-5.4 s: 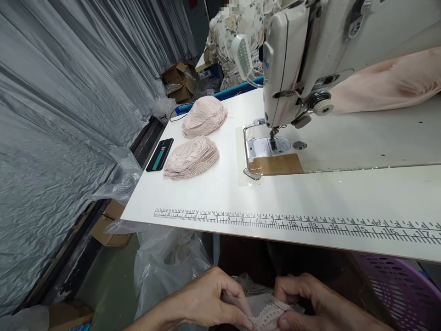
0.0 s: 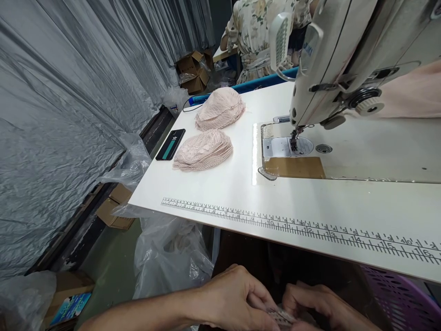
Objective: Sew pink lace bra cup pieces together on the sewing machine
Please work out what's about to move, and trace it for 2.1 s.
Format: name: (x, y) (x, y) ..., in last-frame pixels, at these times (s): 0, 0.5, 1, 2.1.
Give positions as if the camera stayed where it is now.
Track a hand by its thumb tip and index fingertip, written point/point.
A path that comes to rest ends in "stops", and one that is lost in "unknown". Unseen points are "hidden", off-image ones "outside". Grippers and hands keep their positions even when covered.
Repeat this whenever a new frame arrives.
left hand: outside/(280, 323) outside/(279, 325) outside/(272, 321) outside/(271, 309)

